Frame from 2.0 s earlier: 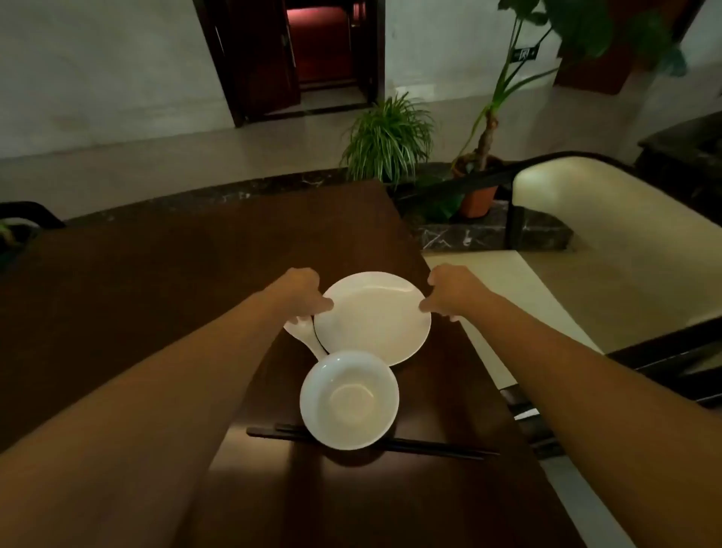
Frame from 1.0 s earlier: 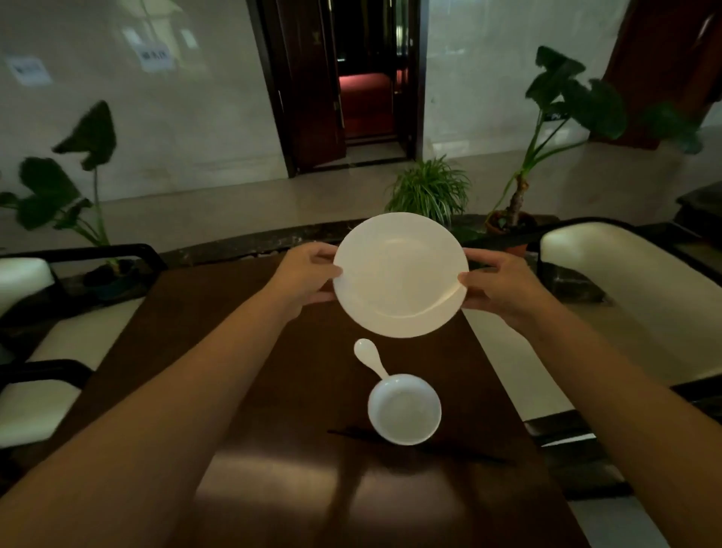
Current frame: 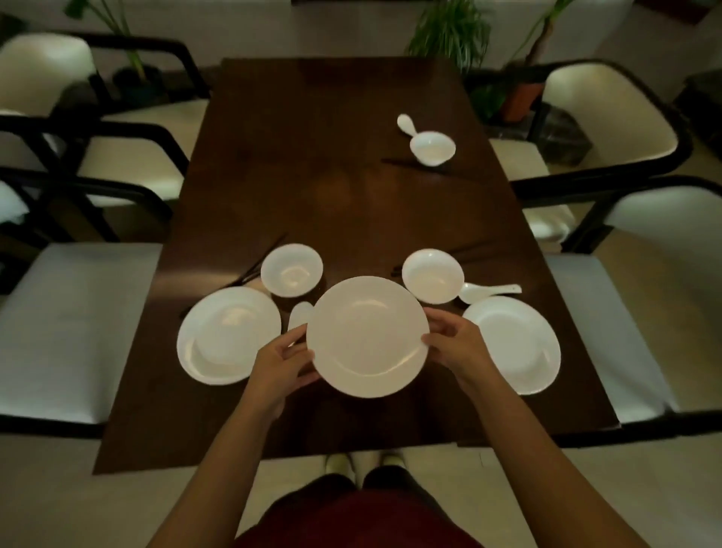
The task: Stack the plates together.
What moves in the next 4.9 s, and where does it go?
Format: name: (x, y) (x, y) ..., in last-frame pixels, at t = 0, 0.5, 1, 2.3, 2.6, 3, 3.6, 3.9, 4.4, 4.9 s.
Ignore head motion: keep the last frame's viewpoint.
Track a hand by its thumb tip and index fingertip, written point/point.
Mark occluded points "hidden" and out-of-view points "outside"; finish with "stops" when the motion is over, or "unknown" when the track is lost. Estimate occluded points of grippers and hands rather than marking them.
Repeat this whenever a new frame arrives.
white plate: (368, 337) (375, 370) (376, 370) (375, 373) (375, 373) hidden hidden hidden hidden hidden
white plate: (512, 345) (512, 345) (512, 345) (509, 379) (403, 367) (375, 370) (372, 370) stops
left hand: (315, 348)/(316, 322) (333, 386)/(328, 363) (334, 391)/(326, 363) (308, 366)/(324, 376) (319, 366)/(326, 375) (333, 394)/(323, 373) (331, 397)/(317, 378) (290, 385)/(283, 378) (220, 376)/(212, 377) (201, 397)/(196, 392)
right hand: (420, 338)/(417, 311) (421, 364)/(415, 342) (528, 361)/(525, 348) (546, 403)/(551, 379) (444, 370)/(446, 349) (418, 371)/(416, 352) (413, 372)/(416, 354) (407, 372)/(408, 356) (407, 372)/(407, 356) (414, 369)/(408, 355)

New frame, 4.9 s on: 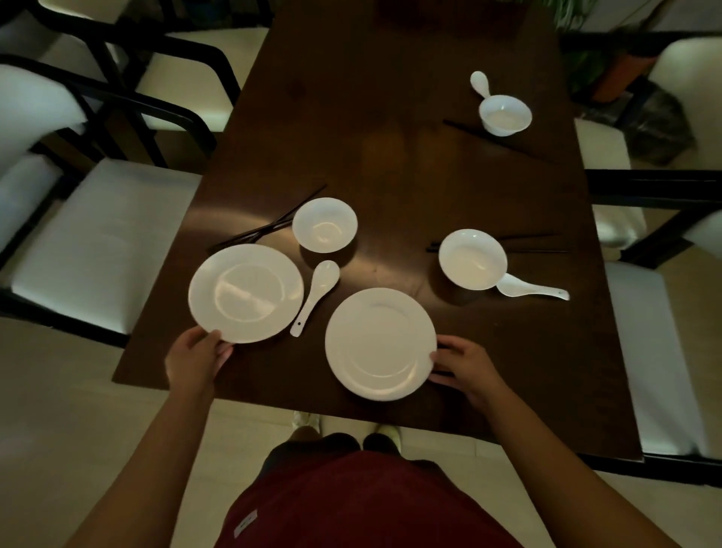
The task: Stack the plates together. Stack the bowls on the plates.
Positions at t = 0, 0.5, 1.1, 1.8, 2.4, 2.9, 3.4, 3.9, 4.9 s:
white plate: (246, 293) (289, 303) (377, 344) stops
small white bowl: (473, 259) (473, 259) (473, 259) (473, 259) (473, 259) (458, 252) (389, 326) (388, 338) (388, 338)
left hand: (216, 335)/(213, 329) (241, 343)/(238, 325) (324, 357)/(326, 343) (329, 356)/(323, 344) (330, 356)/(325, 351) (330, 358)/(324, 353) (330, 357)/(325, 352) (331, 357)/(326, 352) (310, 241)/(303, 239)
right hand: (430, 353)/(427, 338) (428, 353)/(426, 337) (429, 346)/(424, 337) (429, 350)/(428, 336) (480, 287)/(481, 290) (473, 277)/(478, 266) (418, 327)/(415, 315) (427, 324)/(429, 326) (428, 352)/(430, 338)

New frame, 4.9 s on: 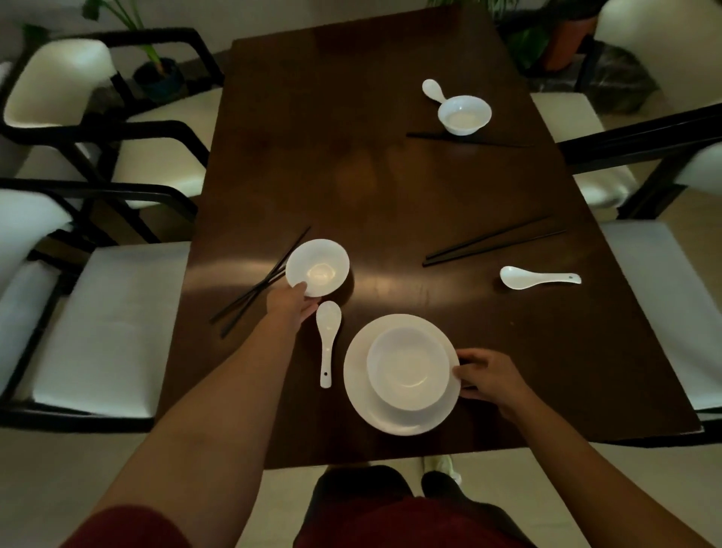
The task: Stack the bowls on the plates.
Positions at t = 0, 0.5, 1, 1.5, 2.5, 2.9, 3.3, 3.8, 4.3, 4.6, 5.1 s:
small white bowl: (317, 268) (330, 256) (409, 368) (414, 370) (408, 368) stops
small white bowl: (465, 114) (465, 114) (465, 114) (465, 114) (465, 114) (465, 114) (465, 114) (463, 113) (465, 109) (463, 90) (419, 247)
left hand: (307, 287)/(300, 286) (308, 279)/(305, 270) (370, 365)/(372, 356) (383, 370)/(369, 353) (391, 295)/(385, 278) (458, 155)/(449, 137) (478, 73)/(464, 70) (450, 104)/(435, 100) (439, 106)/(437, 105) (436, 87)/(432, 88) (372, 236)/(381, 232)
right hand: (452, 369)/(450, 353) (451, 369)/(450, 353) (451, 370)/(448, 354) (451, 368)/(448, 354) (469, 308)/(468, 297) (518, 170)/(523, 153) (513, 76)/(516, 66) (481, 100)/(484, 92) (485, 101)/(481, 96) (484, 84)/(483, 77) (450, 243)/(450, 233)

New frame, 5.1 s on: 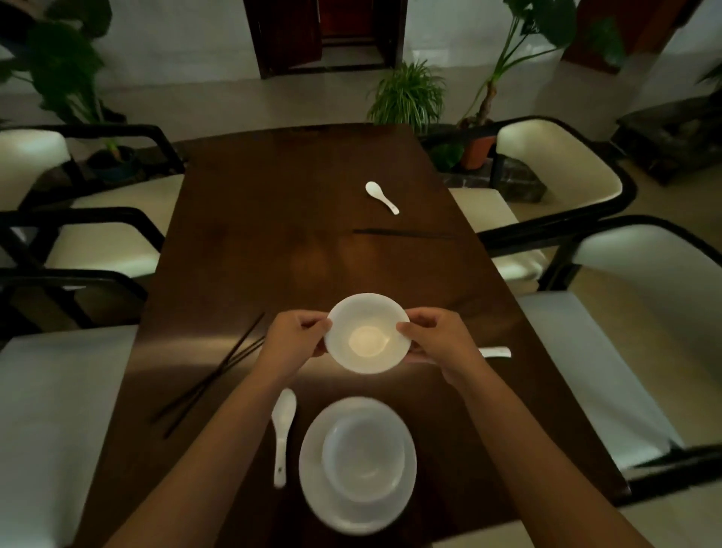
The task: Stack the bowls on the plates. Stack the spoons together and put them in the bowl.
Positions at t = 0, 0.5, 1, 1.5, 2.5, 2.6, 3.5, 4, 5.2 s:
small white bowl: (368, 333) (366, 441) (366, 447) stops
white ceramic spoon: (282, 431) (282, 431) (282, 431) (282, 431) (278, 409) (279, 403) (406, 336) (426, 321) (417, 320)
white ceramic spoon: (492, 353) (492, 353) (492, 353) (492, 353) (492, 353) (492, 353) (464, 349) (439, 329) (413, 323)
left hand: (325, 324)/(334, 320) (321, 434)/(327, 421) (326, 442)/(323, 435) (303, 431)/(306, 433) (286, 450)/(286, 443) (286, 436)/(288, 429) (394, 369)/(397, 356) (409, 355)/(416, 341) (398, 341)/(403, 339)
right hand: (394, 329)/(394, 320) (397, 431)/(395, 423) (396, 436)/(397, 423) (396, 416)/(400, 412) (298, 383)/(287, 378) (304, 371)/(292, 366) (466, 350)/(459, 339) (435, 320)/(437, 305) (418, 319)/(417, 305)

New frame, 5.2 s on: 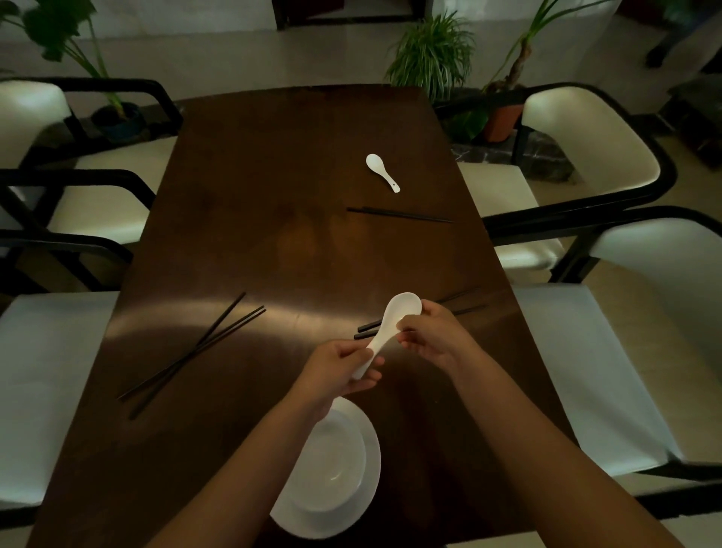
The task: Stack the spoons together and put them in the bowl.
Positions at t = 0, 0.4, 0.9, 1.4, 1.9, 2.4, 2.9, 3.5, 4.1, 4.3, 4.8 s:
white ceramic spoon: (385, 332) (381, 238) (360, 202) (354, 198) (377, 188) (372, 219) (320, 333) (305, 449) (303, 464) stops
white ceramic spoon: (387, 329) (382, 237) (360, 203) (354, 198) (379, 189) (373, 218) (321, 332) (306, 446) (304, 462) (300, 468) (300, 467)
white ceramic spoon: (382, 172) (382, 172) (382, 171) (383, 161) (389, 185) (374, 220) (325, 327) (313, 435) (313, 449) (310, 453) (319, 458)
left hand: (368, 348)/(376, 345) (371, 250)/(378, 246) (357, 219)/(359, 219) (354, 215)/(356, 213) (380, 205)/(385, 202) (353, 244)/(364, 242) (276, 340)/(280, 328) (253, 446)/(263, 441) (256, 458)/(261, 454) (255, 459)/(261, 455) (205, 400)/(206, 390)
right hand: (396, 323)/(398, 306) (392, 206)/(390, 214) (392, 178)/(397, 180) (384, 174)/(385, 176) (389, 197)/(388, 200) (391, 191)/(384, 179) (357, 320)/(352, 311) (349, 438)/(343, 429) (344, 451)/(343, 445) (341, 455)/(340, 431) (299, 390)/(295, 368)

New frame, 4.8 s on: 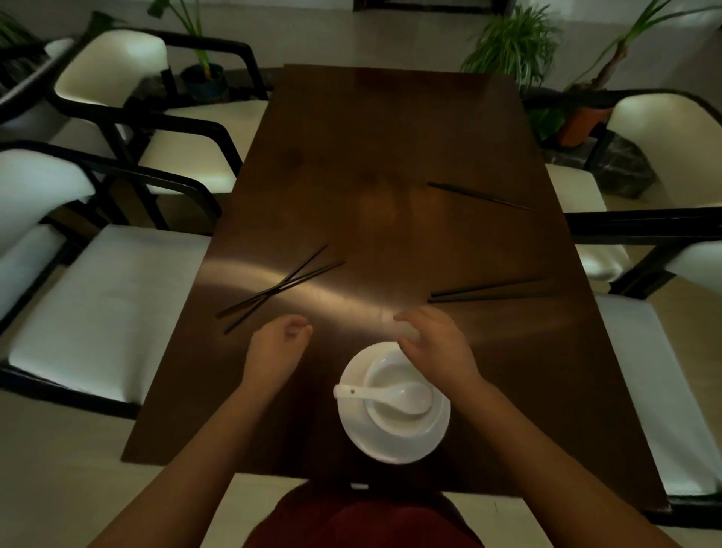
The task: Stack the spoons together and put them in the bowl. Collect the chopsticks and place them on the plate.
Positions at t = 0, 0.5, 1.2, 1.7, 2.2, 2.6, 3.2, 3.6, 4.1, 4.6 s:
pair of black chopsticks: (278, 288) (285, 299) (333, 270) (417, 245) (421, 278) (399, 277) (468, 275) (460, 267) (414, 263) (415, 258)
pair of black chopsticks: (489, 292) (489, 292) (489, 292) (489, 292) (503, 294) (516, 278) (510, 231) (486, 239) (435, 240) (436, 237)
pair of black chopsticks: (481, 195) (481, 195) (481, 195) (481, 195) (481, 195) (481, 195) (481, 195) (481, 195) (485, 198) (501, 216)
left hand: (305, 323)/(304, 316) (275, 296)/(272, 284) (315, 271)/(322, 269) (431, 250)/(439, 243) (442, 271)/(449, 264) (421, 268)/(425, 264) (494, 247)/(504, 253) (483, 247)/(490, 250) (436, 240)/(445, 237) (438, 241)/(445, 237)
right hand: (393, 329)/(389, 309) (320, 270)/(303, 250) (364, 236)/(357, 227) (515, 296)/(508, 265) (514, 301)/(513, 297) (528, 287)/(517, 283) (542, 223)/(526, 216) (511, 216)/(498, 211) (506, 202)/(503, 197) (517, 219)/(515, 219)

